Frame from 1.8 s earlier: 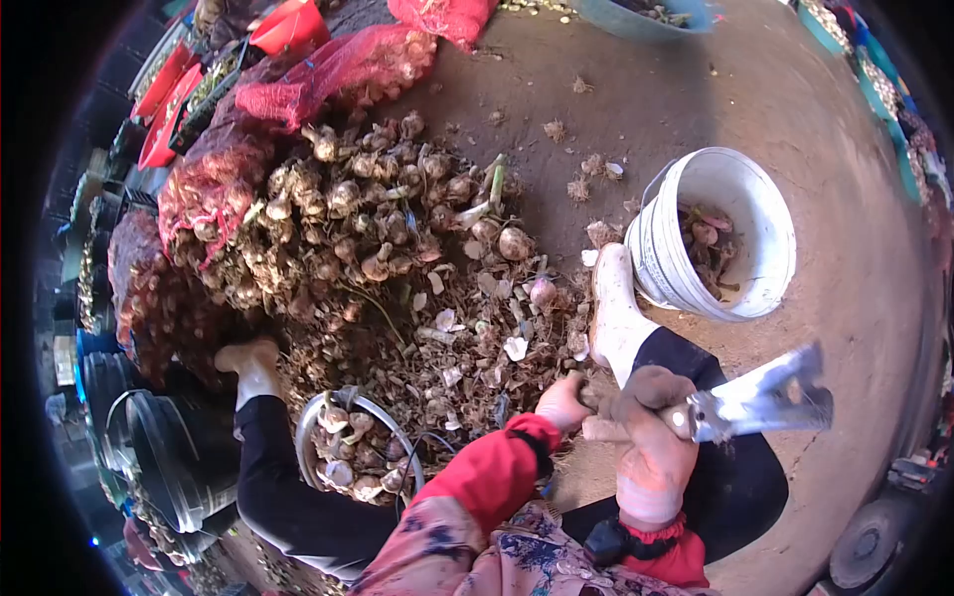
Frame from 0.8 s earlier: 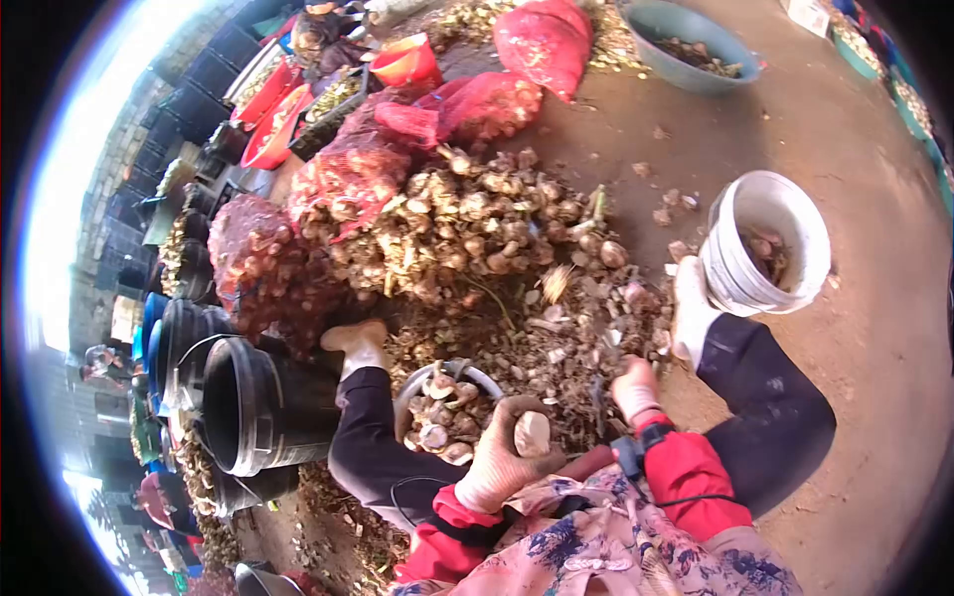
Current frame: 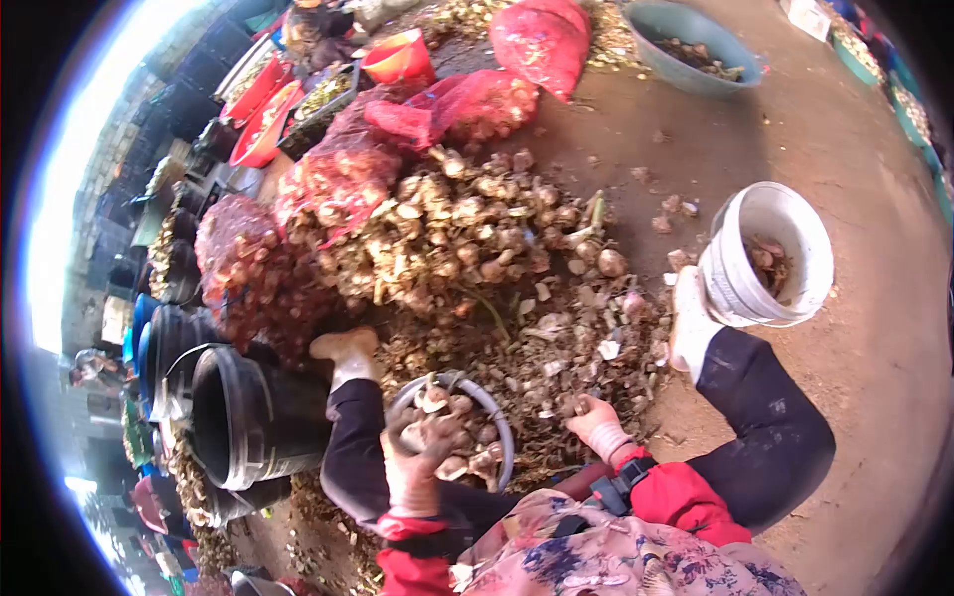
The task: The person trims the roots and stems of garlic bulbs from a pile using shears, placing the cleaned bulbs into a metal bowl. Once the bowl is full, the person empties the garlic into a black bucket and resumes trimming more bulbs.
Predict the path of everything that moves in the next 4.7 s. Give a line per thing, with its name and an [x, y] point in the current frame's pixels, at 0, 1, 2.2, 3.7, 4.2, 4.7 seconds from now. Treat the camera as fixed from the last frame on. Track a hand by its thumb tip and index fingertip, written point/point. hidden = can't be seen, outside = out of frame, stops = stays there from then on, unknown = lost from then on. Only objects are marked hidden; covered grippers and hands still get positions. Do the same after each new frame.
metal garlic trimming blade: [581, 399] [617, 345] [521, 413] [545, 384] [528, 437] [559, 398]
garlic bulb: hidden [543, 344] [463, 413] hidden hidden hidden
garlic bulb: [611, 264] [611, 264] [611, 264] [523, 361] [516, 411] [456, 402]
left hand: [448, 445]/[414, 420] [558, 355]/[542, 325] [477, 429]/[457, 387] [544, 392]/[517, 343] [542, 431]/[507, 394] [475, 430]/[455, 387]
right hand: [570, 418]/[570, 412] [583, 372]/[588, 361] [527, 429]/[525, 413] [559, 391]/[560, 377] [551, 429]/[545, 415] [551, 407]/[555, 394]

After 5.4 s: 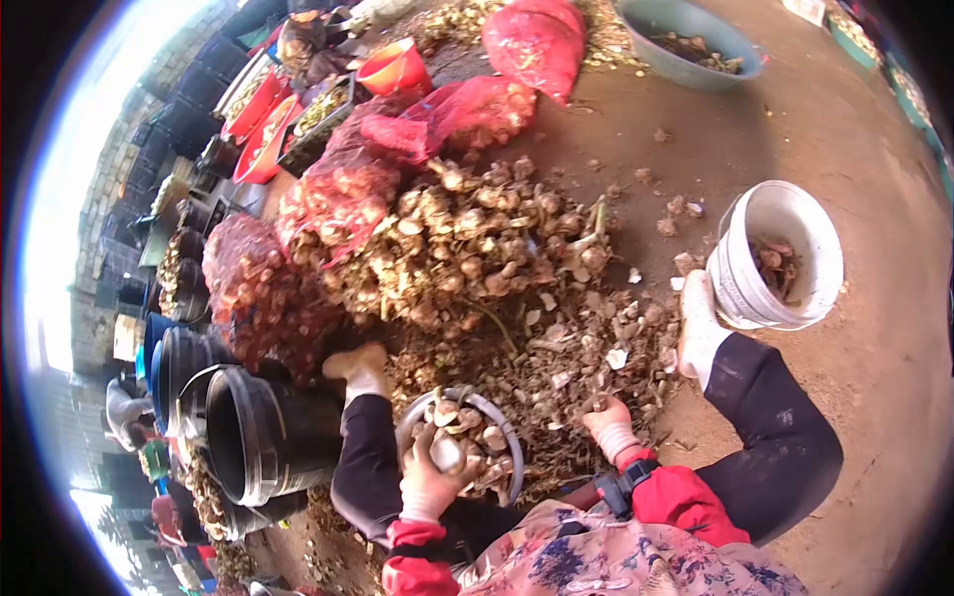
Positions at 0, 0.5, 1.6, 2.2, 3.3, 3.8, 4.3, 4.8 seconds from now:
metal garlic trimming blade: [599, 396] [625, 363] [521, 453] [515, 419] [648, 331] [536, 410] [503, 456] [540, 428]
garlic bulb with green stem: [593, 256] [593, 228] [502, 437] [463, 420] hidden hidden hidden hidden
garlic bulb: hidden hidden hidden hidden [582, 294] [463, 396] [496, 430] [510, 445]
left hand: [475, 467]/[432, 432] [606, 246]/[611, 231] [538, 453]/[498, 419] [466, 430]/[463, 412] [573, 325]/[571, 320] [491, 409]/[482, 391] [520, 459]/[490, 405] [539, 461]/[500, 424]
right hand: [584, 412]/[584, 409] [593, 382]/[599, 374] [557, 441]/[550, 428] [523, 436]/[520, 423] [607, 338]/[612, 329] [537, 431]/[539, 412] [541, 449]/[534, 437] [566, 432]/[559, 420]

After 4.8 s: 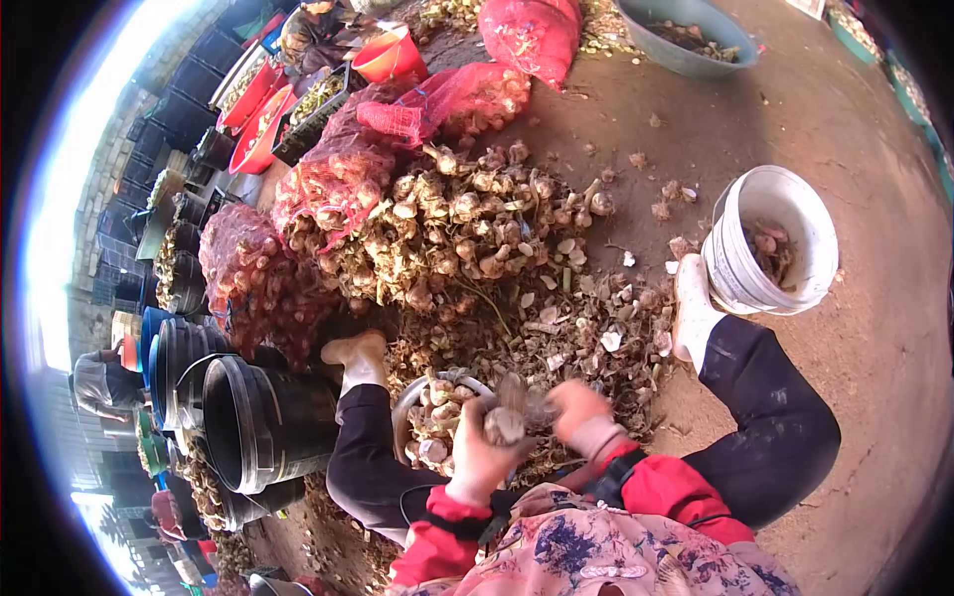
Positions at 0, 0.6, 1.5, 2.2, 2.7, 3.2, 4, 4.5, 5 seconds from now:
metal garlic trimming blade: [534, 408] [502, 420] [559, 355] [558, 350] [380, 329] [135, 281] [158, 280] [573, 381] [621, 345]
round metal bowl: [452, 432] [452, 432] [492, 406] [492, 406] [497, 401] [180, 354] [163, 339] [478, 423] [480, 419]
garlic bulb: [504, 425] [450, 411] hidden hidden hidden hidden hidden hidden hidden
left hand: [533, 440]/[494, 403] [461, 422]/[454, 400] [424, 371]/[413, 359] [332, 308]/[312, 305] [431, 401]/[428, 406] [141, 405]/[149, 395] [223, 462]/[218, 456] [316, 351]/[300, 330] [469, 304]/[471, 294]
right hand: [560, 412]/[553, 401] [504, 416]/[502, 407] [542, 375]/[551, 357] [541, 373]/[550, 357] [547, 375]/[556, 360] [164, 333]/[166, 333] [193, 329]/[188, 326] [556, 421]/[561, 407] [584, 376]/[592, 364]

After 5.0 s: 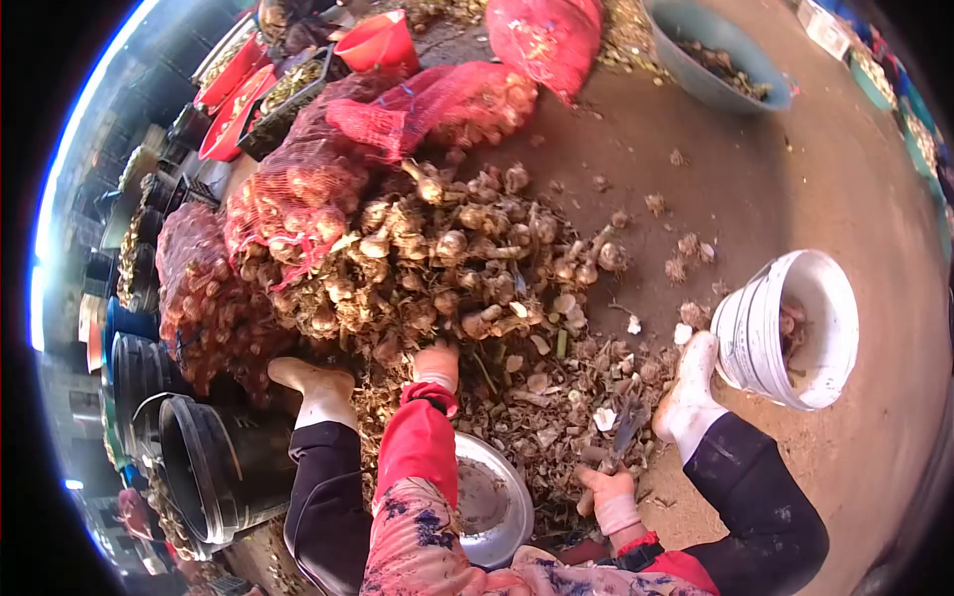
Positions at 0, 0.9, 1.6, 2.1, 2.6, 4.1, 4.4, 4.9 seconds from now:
metal garlic trimming blade: [622, 438] [825, 477] [655, 464] [512, 540] [600, 480] [591, 435] [556, 460] [509, 522]
garlic bulb: hidden hidden [543, 473] [505, 492] [514, 545] [494, 488] stops
garlic bulb: hidden hidden hidden hidden hidden [418, 357] [484, 418] [513, 524]
left hand: [446, 362]/[449, 349] [643, 473]/[651, 453] [589, 538]/[538, 462] [545, 556]/[512, 511] [560, 581]/[514, 557] [440, 372]/[422, 377] [502, 445]/[475, 390] [557, 551]/[512, 502]
right hand: [578, 471]/[586, 455] [760, 482]/[765, 457] [594, 511]/[587, 495] [550, 544]/[548, 527] [604, 476]/[604, 470] [553, 472]/[559, 461] [549, 474]/[554, 461] [536, 526]/[538, 506]

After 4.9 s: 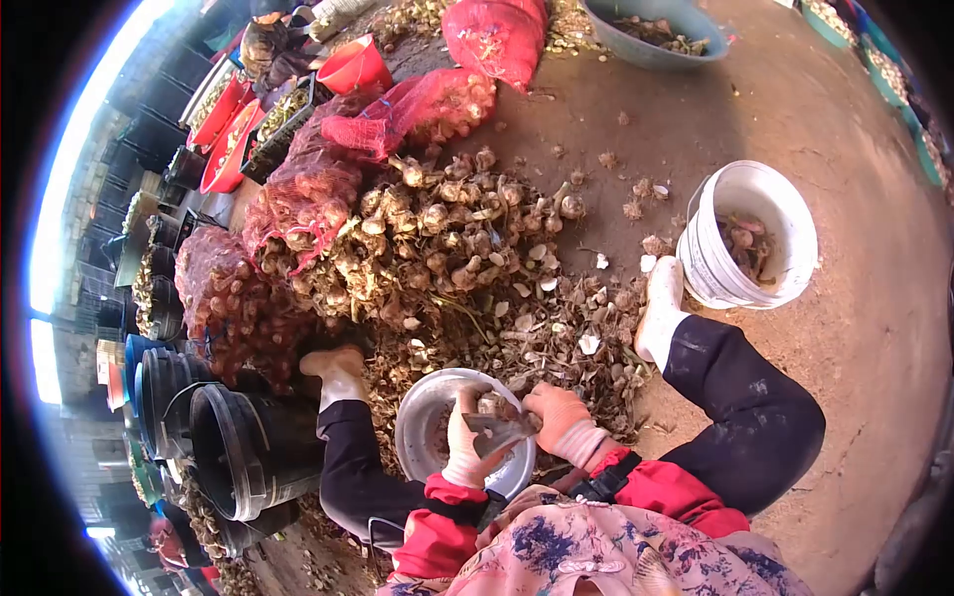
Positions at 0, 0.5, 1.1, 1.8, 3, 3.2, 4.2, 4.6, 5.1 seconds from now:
metal garlic trimming blade: [501, 428] [565, 377] [558, 380] [542, 204] [518, 428] [496, 444] [509, 422] [602, 348] [638, 325]
garlic bulb: [493, 407] [464, 427] [447, 405] hidden hidden hidden hidden hidden hidden
garlic bulb: [572, 207] [572, 207] [572, 207] [561, 206] [484, 409] [485, 423] [455, 421] [481, 408] hidden
left hand: [536, 429]/[493, 389] [502, 441]/[452, 402] [464, 427]/[445, 388] [492, 436]/[481, 418] [511, 429]/[485, 387] [511, 443]/[489, 405] [463, 434]/[455, 408] [494, 417]/[467, 385] [586, 295]/[592, 275]
right hand: [526, 429]/[525, 410] [561, 384]/[559, 381] [556, 393]/[554, 384] [561, 218]/[560, 204] [543, 438]/[538, 416] [536, 442]/[526, 429] [519, 429]/[513, 409] [571, 381]/[577, 371] [586, 347]/[592, 341]

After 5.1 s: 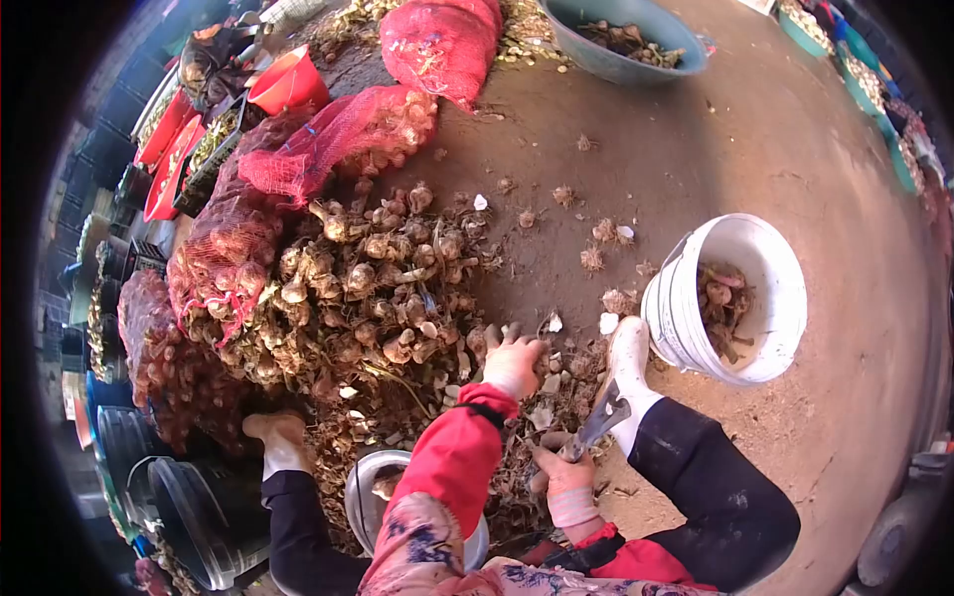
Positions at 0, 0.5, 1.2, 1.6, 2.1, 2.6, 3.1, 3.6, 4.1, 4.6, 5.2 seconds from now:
metal garlic trimming blade: [596, 423] [465, 514] [484, 520] [536, 466] [544, 426] [495, 454] [459, 524] [454, 534] [521, 446] [534, 422] [466, 540]
garlic bulb: [522, 355] [440, 508] [388, 551] [405, 563] hidden hidden hidden hidden hidden hidden hidden
garlic bulb: [478, 353] [478, 353] [478, 353] [478, 353] [479, 337] [454, 452] [440, 541] [392, 563] [413, 505] hidden hidden
garlic bulb: hidden hidden hidden hidden hidden hidden hidden hidden hidden [405, 348] [430, 541]
left hand: [537, 371]/[544, 347] [474, 524]/[447, 493] [397, 558]/[378, 527] [418, 571]/[403, 534] [493, 343]/[468, 338] [482, 473]/[442, 427] [479, 545]/[423, 518] [412, 571]/[391, 534] [418, 500]/[399, 476] [403, 348]/[398, 345] [464, 564]/[423, 516]
right hand: [536, 451]/[543, 443] [479, 521]/[482, 503] [482, 528]/[482, 514] [520, 486]/[521, 474] [507, 462]/[514, 452] [493, 480]/[497, 467] [486, 523]/[484, 512] [466, 543]/[461, 529] [503, 481]/[505, 468] [493, 460]/[498, 444] [481, 546]/[472, 529]

